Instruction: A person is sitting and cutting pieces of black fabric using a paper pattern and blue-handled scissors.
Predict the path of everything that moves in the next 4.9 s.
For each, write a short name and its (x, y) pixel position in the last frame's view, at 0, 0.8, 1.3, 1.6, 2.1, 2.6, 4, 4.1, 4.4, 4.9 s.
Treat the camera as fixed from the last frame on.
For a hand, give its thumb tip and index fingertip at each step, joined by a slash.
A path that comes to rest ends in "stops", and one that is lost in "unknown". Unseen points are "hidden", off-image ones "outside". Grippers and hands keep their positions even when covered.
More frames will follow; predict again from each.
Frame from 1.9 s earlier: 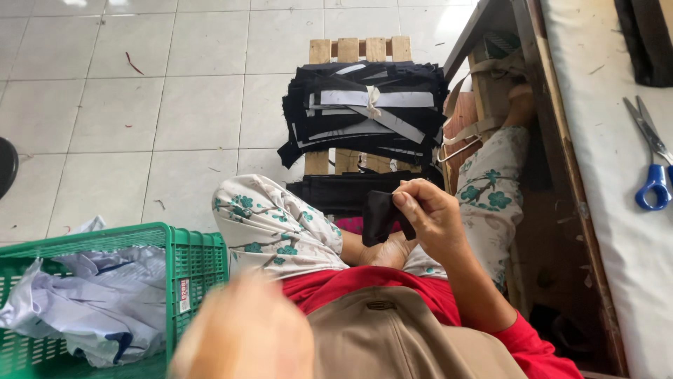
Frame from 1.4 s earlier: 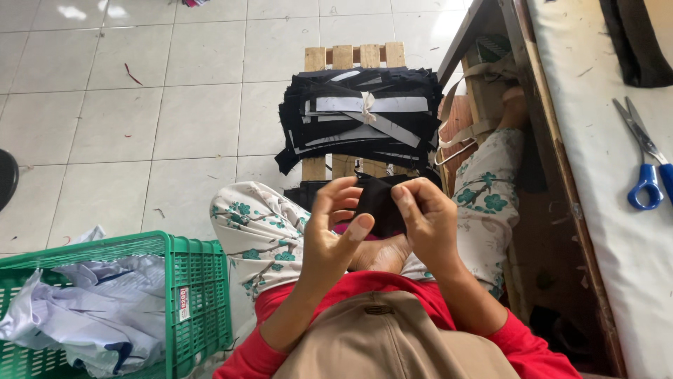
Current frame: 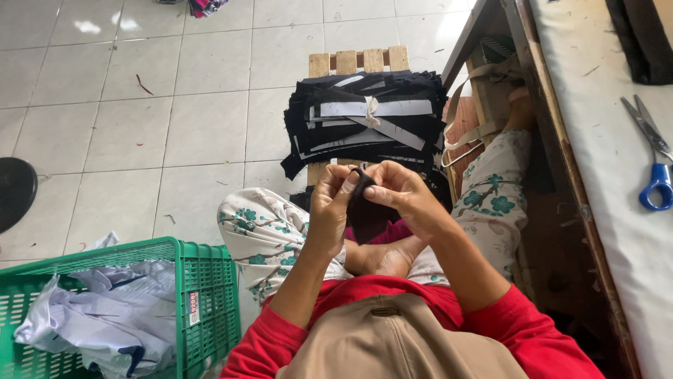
plain black fabric strip: (366, 208) (372, 223) (364, 209) (363, 199) (370, 212) (378, 224) (346, 191) (343, 190) (363, 202) (369, 182)
left hand: (357, 179)/(354, 182) (364, 206)/(368, 196) (367, 209)/(372, 207) (354, 202)/(365, 187) (376, 210)/(355, 208) (375, 211)/(370, 194) (268, 211)/(269, 209) (266, 209)/(265, 207) (356, 205)/(338, 177) (355, 155)/(353, 167)
right hand: (363, 197)/(373, 191) (365, 190)/(369, 194) (371, 186)/(371, 182) (379, 192)/(378, 180) (377, 203)/(383, 203) (376, 190)/(380, 206) (430, 181)/(427, 171) (429, 182)/(426, 173) (384, 198)/(383, 181) (411, 158)/(394, 145)

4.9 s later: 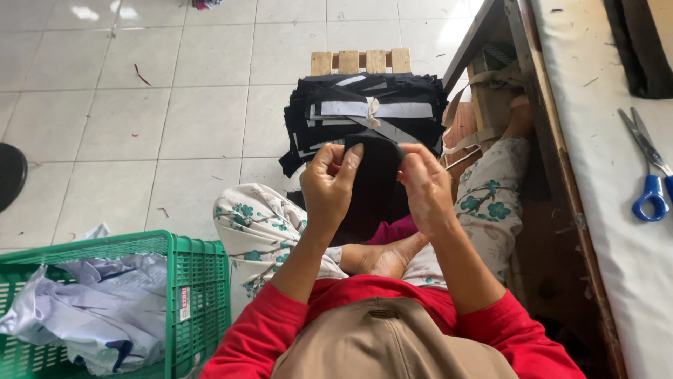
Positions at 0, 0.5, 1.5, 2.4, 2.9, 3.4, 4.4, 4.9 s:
plain black fabric strip: (370, 184) (377, 156) (349, 153) (378, 194) (378, 204) (383, 201) (408, 168) (486, 55)
left hand: (357, 156)/(354, 168) (364, 163)/(366, 168) (338, 151)/(342, 152) (374, 183)/(372, 169) (376, 188)/(369, 195) (388, 193)/(384, 183) (375, 206)/(371, 197) (329, 169)/(334, 173)
right hand: (413, 161)/(396, 148) (371, 181)/(373, 175) (366, 197)/(371, 178) (397, 180)/(393, 174) (384, 197)/(382, 186) (397, 189)/(396, 194) (459, 119)/(460, 121) (581, 54)/(575, 40)

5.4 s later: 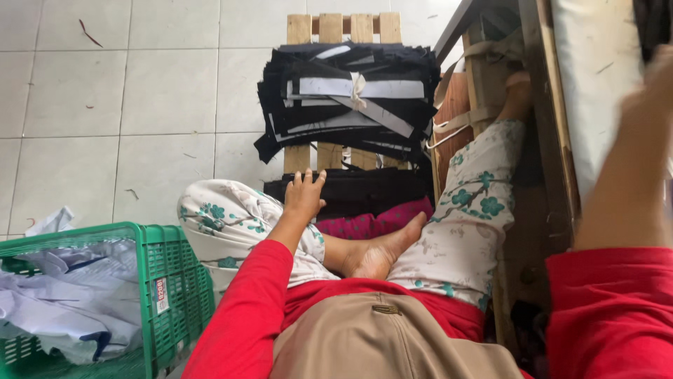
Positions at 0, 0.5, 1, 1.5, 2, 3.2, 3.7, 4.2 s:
black fabric strip with white backing: (357, 187) (345, 185) (340, 191) (330, 161) (323, 165) (314, 189) (303, 177) (313, 113)
blue-handled scissors: outside outside outside outside outside outside (661, 204) (642, 205)
left hand: (325, 208)/(325, 177) (339, 188)/(333, 187) (325, 182)/(320, 182) (319, 191)/(313, 182) (342, 205)/(332, 172) (315, 202)/(311, 238) (325, 192)/(330, 190) (330, 145)/(337, 157)

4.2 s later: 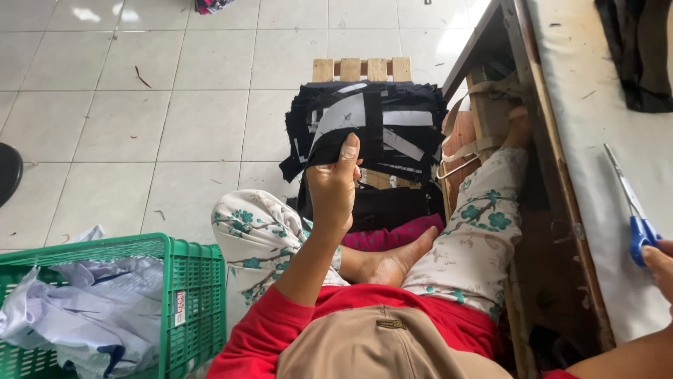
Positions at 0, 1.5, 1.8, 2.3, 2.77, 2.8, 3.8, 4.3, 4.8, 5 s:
black fabric strip with white backing: (342, 126) (337, 159) (332, 156) (338, 166) (338, 171) (340, 174) (322, 179) (346, 181) (336, 188) (336, 187)
blue-handled scissors: (636, 213) (374, 225) (373, 227) (378, 227) (377, 230) (379, 229) (382, 232) (388, 221) stops
left hand: (355, 152)/(360, 163) (355, 174)/(356, 169) (353, 179)/(351, 174) (359, 191)/(356, 186) (363, 190)/(360, 184) (367, 189)/(363, 182) (362, 205)/(342, 183) (359, 191)/(358, 188) (368, 194)/(364, 192) (371, 182)/(367, 193)
right hand: (644, 248)/(654, 242) (366, 258)/(363, 257) (366, 257)/(370, 267) (366, 256)/(371, 266) (365, 257)/(370, 266) (366, 256)/(370, 264) (367, 269)/(372, 268) (379, 258)/(371, 258) (379, 255)/(376, 262) (375, 259)/(376, 267)

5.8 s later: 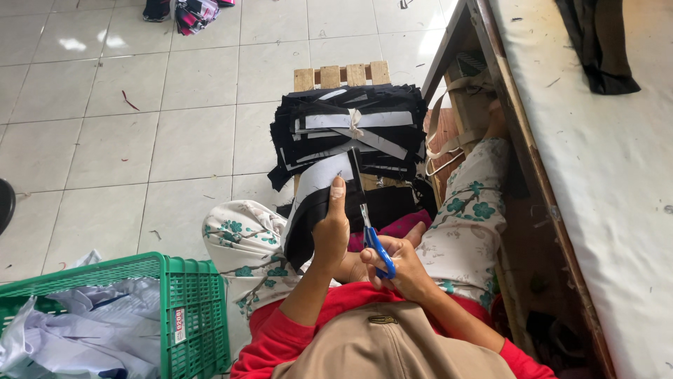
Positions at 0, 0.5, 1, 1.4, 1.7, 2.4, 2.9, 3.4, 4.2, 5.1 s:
black fabric strip with white backing: (317, 189) (357, 213) (350, 229) (331, 200) (330, 186) (285, 178) (300, 189) (300, 189) (310, 195) (317, 202)
blue-handled scissors: (367, 221) (404, 171) (413, 159) (414, 167) (410, 171) (354, 221) (357, 222) (358, 225) (364, 224) (368, 223)
left hand: (345, 195)/(340, 192) (370, 219)/(372, 220) (343, 282)/(344, 285) (322, 253)/(358, 204) (314, 192)/(320, 192) (307, 168)/(310, 170) (329, 179)/(325, 173) (325, 179)/(322, 172) (353, 191)/(345, 182) (354, 207)/(348, 197)
right hand: (362, 259)/(369, 269) (398, 188)/(382, 205) (377, 175)/(381, 174) (365, 184)/(378, 183) (365, 189)/(375, 190) (356, 265)/(349, 257) (356, 262)/(355, 263) (355, 263)/(357, 266) (357, 260)/(361, 266) (358, 254)/(365, 266)

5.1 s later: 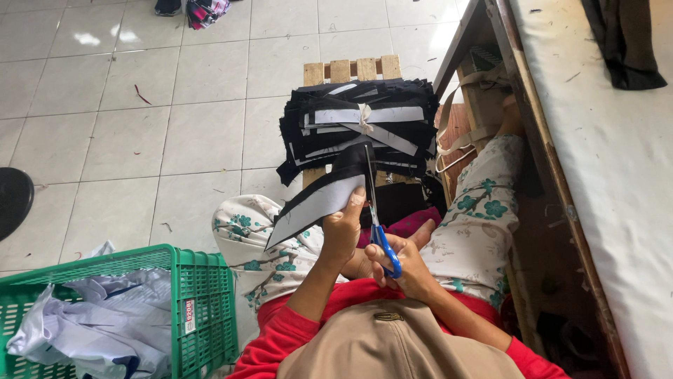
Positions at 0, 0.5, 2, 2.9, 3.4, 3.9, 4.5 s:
black fabric strip with white backing: (324, 198) (319, 196) (325, 192) (352, 227) (351, 190) (355, 204) (356, 197)
blue-handled scissors: (375, 220) (372, 224) (377, 185) (370, 167) (370, 167) (370, 167) hidden
left hand: (361, 204)/(355, 194) (359, 208)/(354, 197) (363, 198)/(356, 190) (332, 201)/(334, 188) (339, 187)/(337, 187) (345, 181)/(331, 177) (343, 186)/(344, 183)
right hand: (364, 251)/(372, 262) (369, 259)/(370, 266) (369, 213)/(379, 209) (356, 221)/(355, 218) (354, 194)/(359, 195) (355, 199)/(362, 200) (360, 184)/(344, 168)

